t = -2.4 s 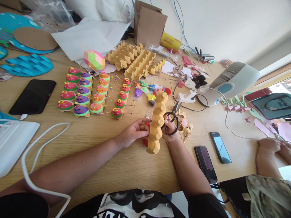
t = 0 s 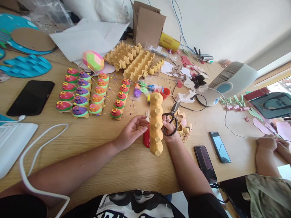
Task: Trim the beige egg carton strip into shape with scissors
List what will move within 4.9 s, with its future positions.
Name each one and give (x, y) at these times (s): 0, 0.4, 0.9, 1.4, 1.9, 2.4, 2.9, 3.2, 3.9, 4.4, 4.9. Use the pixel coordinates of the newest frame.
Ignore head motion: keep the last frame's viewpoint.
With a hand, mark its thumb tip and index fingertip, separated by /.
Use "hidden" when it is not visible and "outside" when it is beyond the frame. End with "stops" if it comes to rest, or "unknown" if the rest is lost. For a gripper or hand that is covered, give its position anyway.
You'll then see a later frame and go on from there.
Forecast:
beige egg carton strip: (156, 123) (149, 127) (151, 137) (140, 140) (127, 118) (126, 113) (148, 123) (151, 126) (151, 127) (146, 131) (132, 134)
black-handled scissors: (171, 117) (166, 119) (177, 117) (175, 115) (170, 116) (167, 116) (168, 116) (168, 118) (166, 119) (161, 121) (151, 124)
left hand: (147, 127)/(147, 119) (146, 127)/(149, 122) (149, 139)/(150, 134) (140, 128)/(147, 131) (133, 116)/(141, 116) (137, 121)/(140, 117) (144, 128)/(149, 124) (147, 130)/(150, 129) (146, 127)/(147, 130) (143, 121)/(147, 121) (137, 116)/(139, 117)
right hand: (163, 122)/(164, 120) (158, 126)/(158, 124) (174, 118)/(163, 113) (168, 117)/(168, 115) (162, 120)/(164, 118) (162, 121)/(164, 120) (161, 123)/(161, 120) (158, 126)/(161, 122) (157, 128)/(159, 124) (152, 127)/(154, 126) (148, 128)/(152, 124)

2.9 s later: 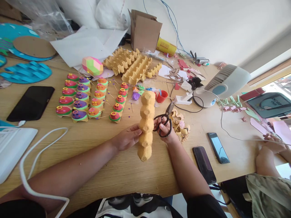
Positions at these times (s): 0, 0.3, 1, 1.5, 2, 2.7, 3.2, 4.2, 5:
beige egg carton strip: (146, 125) (149, 128) (149, 129) (144, 133) (130, 136) (128, 135) (125, 136) (126, 136) (137, 130)
black-handled scissors: (166, 118) (166, 120) (163, 121) (159, 123) (150, 127) (149, 126) (149, 126) (158, 121) (147, 125)
left hand: (142, 131)/(147, 126) (145, 132)/(148, 131) (144, 129)/(146, 132) (141, 123)/(145, 123) (136, 118)/(138, 120) (133, 116)/(139, 115) (134, 117)/(137, 117) (134, 117)/(137, 115) (135, 116)/(142, 117)
right hand: (159, 125)/(159, 122) (156, 128)/(159, 124) (155, 130)/(157, 126) (151, 129)/(152, 128) (146, 130)/(150, 126) (146, 130)/(151, 128) (151, 129)/(153, 128) (153, 122)/(158, 126) (145, 132)/(149, 127)

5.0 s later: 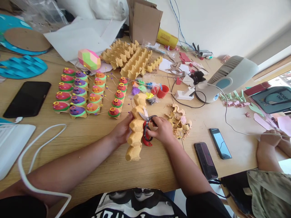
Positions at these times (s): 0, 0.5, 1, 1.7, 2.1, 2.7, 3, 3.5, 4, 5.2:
beige egg carton strip: (137, 126) (138, 127) (137, 126) (136, 126) (135, 127) (132, 129) (129, 130) (127, 130) (131, 131) (134, 142)
black-handled scissors: (147, 121) (147, 120) (147, 120) (148, 120) (150, 119) (156, 115) (151, 119) (151, 119) (165, 114) (154, 119)
left hand: (135, 111)/(142, 112) (136, 112)/(142, 112) (136, 112)/(141, 113) (135, 111)/(141, 112) (134, 111)/(139, 115) (135, 112)/(138, 116) (135, 113)/(136, 114) (134, 110)/(135, 111) (136, 113)/(139, 120) (138, 117)/(141, 117)
right hand: (145, 128)/(150, 123) (146, 126)/(151, 122) (148, 125)/(151, 123) (148, 125)/(151, 124) (151, 123)/(152, 123) (151, 120)/(155, 119) (151, 124)/(151, 120) (152, 120)/(153, 120) (162, 115)/(157, 116) (148, 123)/(152, 120)

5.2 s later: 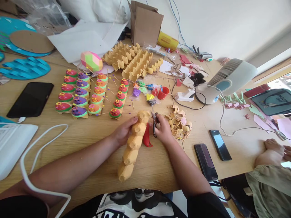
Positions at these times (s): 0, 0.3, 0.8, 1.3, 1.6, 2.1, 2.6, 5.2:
beige egg carton strip: (135, 142) (120, 142) (116, 143) (115, 143) (114, 144) stops
left hand: (139, 118)/(142, 118) (134, 115)/(134, 115) (133, 112)/(133, 112) (133, 113)/(133, 115) (134, 113)/(134, 114) (135, 115)/(133, 118) (135, 115)/(134, 117) (136, 117)/(140, 117)
right hand: (149, 124)/(152, 121) (151, 125)/(152, 121) (153, 124)/(154, 120) (152, 127)/(153, 123) (152, 126)/(153, 123) (154, 124)/(155, 123) (154, 121)/(158, 124) (152, 122)/(158, 123)

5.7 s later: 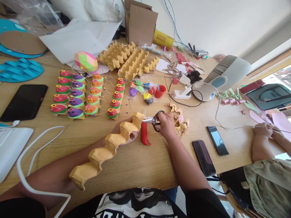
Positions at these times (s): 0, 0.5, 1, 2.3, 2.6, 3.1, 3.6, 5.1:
beige egg carton strip: (111, 145) (113, 145) (125, 140) (144, 136) (146, 130) (150, 131) (151, 131) (141, 121)
black-handled scissors: (153, 121) (156, 119) (154, 119) (158, 117) (165, 113) (164, 114) stops
left hand: (134, 117)/(136, 117) (134, 117)/(134, 118) (132, 115)/(134, 116) (137, 115)/(142, 116) (143, 123)/(145, 119) (143, 125)/(145, 124) (144, 127)/(145, 126) (139, 118)/(142, 120)
right hand: (153, 120)/(156, 121) (150, 119)/(155, 118) (149, 121)/(154, 121) (148, 126)/(152, 120) (155, 119)/(157, 116) (155, 119)/(156, 116) (154, 120)/(157, 116) (154, 116)/(156, 115)

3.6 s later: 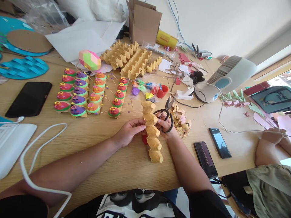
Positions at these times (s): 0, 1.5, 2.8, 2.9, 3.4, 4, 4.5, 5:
beige egg carton strip: (152, 131) (143, 121) (137, 119) (137, 119) (139, 120) (139, 121) (141, 117) (143, 112)
black-handled scissors: (166, 113) (165, 113) (151, 120) (151, 120) (154, 118) (155, 118) (157, 116) (155, 119)
left hand: (146, 126)/(146, 125) (141, 117)/(144, 119) (135, 113)/(139, 114) (134, 113)/(139, 113) (137, 114)/(140, 115) (136, 114)/(140, 118) (138, 117)/(142, 116) (143, 122)/(144, 114)
right hand: (156, 120)/(159, 116) (155, 116)/(158, 115) (148, 123)/(153, 121) (149, 123)/(153, 121) (149, 120)/(155, 122) (149, 120)/(155, 122) (150, 120)/(153, 116) (146, 130)/(150, 122)

